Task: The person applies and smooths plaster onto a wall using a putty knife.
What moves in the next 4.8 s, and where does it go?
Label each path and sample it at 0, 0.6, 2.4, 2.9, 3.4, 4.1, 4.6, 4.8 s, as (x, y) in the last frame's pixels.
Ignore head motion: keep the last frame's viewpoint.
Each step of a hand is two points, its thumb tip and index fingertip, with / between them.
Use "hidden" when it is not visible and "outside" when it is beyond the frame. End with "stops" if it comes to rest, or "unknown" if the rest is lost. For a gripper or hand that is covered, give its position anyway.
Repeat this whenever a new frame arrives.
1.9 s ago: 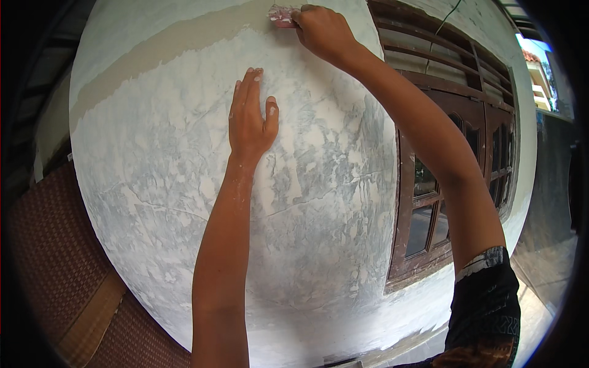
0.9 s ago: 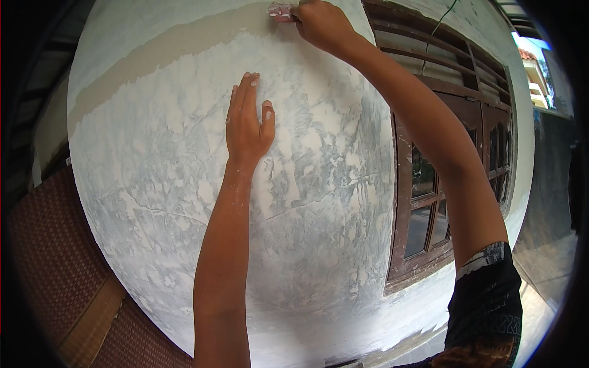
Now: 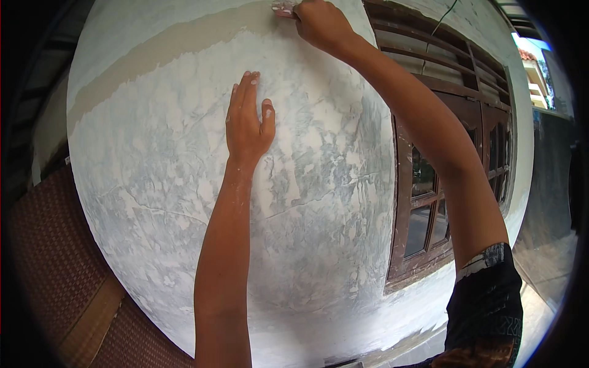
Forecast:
reddish plastic putty knife: (285, 10) (284, 19) (284, 6) (292, 13) (294, 19) (268, 53) (260, 37) (280, 13)
right hand: (299, 26)/(298, 26) (299, 29)/(301, 30) (294, 17)/(293, 16) (309, 24)/(305, 21) (310, 30)/(310, 28) (294, 60)/(291, 58) (284, 47)/(281, 47) (290, 24)/(289, 22)

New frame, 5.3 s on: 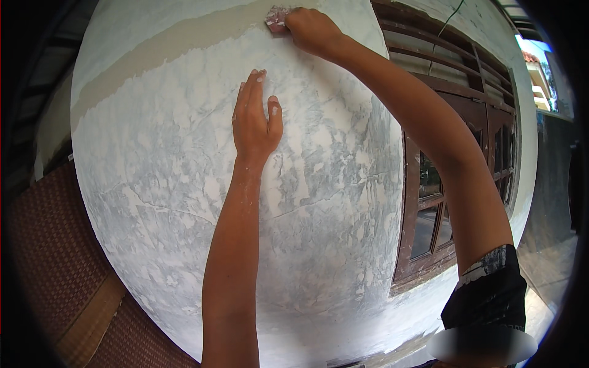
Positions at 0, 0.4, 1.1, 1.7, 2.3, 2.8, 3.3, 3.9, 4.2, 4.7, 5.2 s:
reddish plastic putty knife: (279, 21) (295, 9) (286, 47) (303, 4) (299, 14) (300, 31) (283, 50) (283, 16) (277, 41) (259, 53) (278, 47)
right hand: (294, 31)/(291, 30) (303, 25)/(300, 23) (311, 52)/(305, 49) (315, 21)/(309, 18) (311, 28)/(308, 26) (316, 43)/(312, 42) (304, 56)/(301, 55) (300, 29)/(300, 29) (298, 48)/(296, 48) (284, 54)/(274, 54) (302, 49)/(297, 47)

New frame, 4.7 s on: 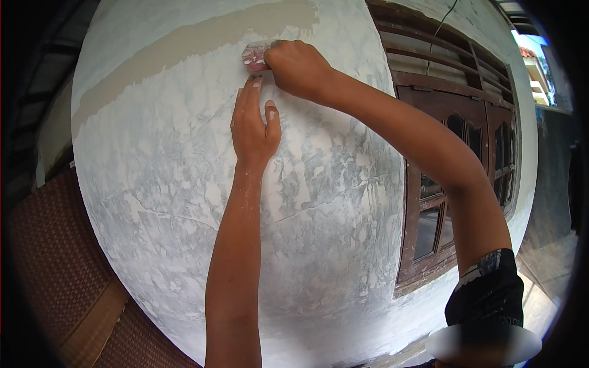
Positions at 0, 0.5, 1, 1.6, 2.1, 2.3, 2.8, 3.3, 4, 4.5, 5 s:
reddish plastic putty knife: (257, 57) (276, 50) (291, 50) (295, 30) (293, 18) (303, 23) (290, 28) (278, 36) (257, 19) (281, 8) (302, 6)
right hand: (281, 57)/(272, 57) (300, 52)/(294, 49) (316, 54)/(309, 50) (317, 42)/(312, 37) (314, 33)/(313, 32) (318, 37)/(315, 36) (306, 40)/(303, 36) (298, 47)/(293, 45) (275, 33)/(273, 30) (292, 23)/(290, 21) (314, 21)/(312, 19)

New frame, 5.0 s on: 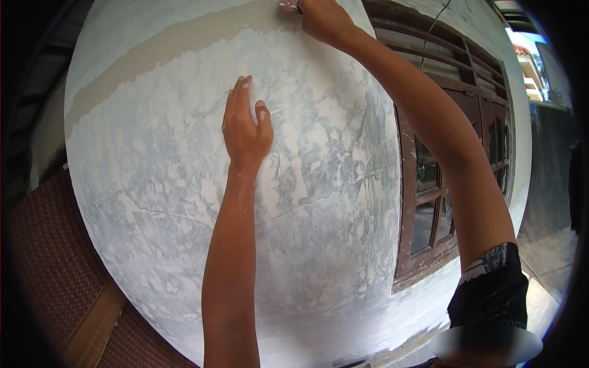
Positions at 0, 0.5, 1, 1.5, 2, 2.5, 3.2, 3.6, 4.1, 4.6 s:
reddish plastic putty knife: (291, 6) (303, 7) (300, 9) (299, 9) (293, 133) (340, 241) (377, 319) (367, 348) outside outside
right hand: (302, 21)/(301, 18) (311, 19)/(312, 18) (308, 21)/(307, 17) (311, 21)/(310, 18) (315, 148)/(300, 130) (344, 248)/(343, 251) (381, 321)/(375, 322) (370, 349)/(367, 349) outside outside

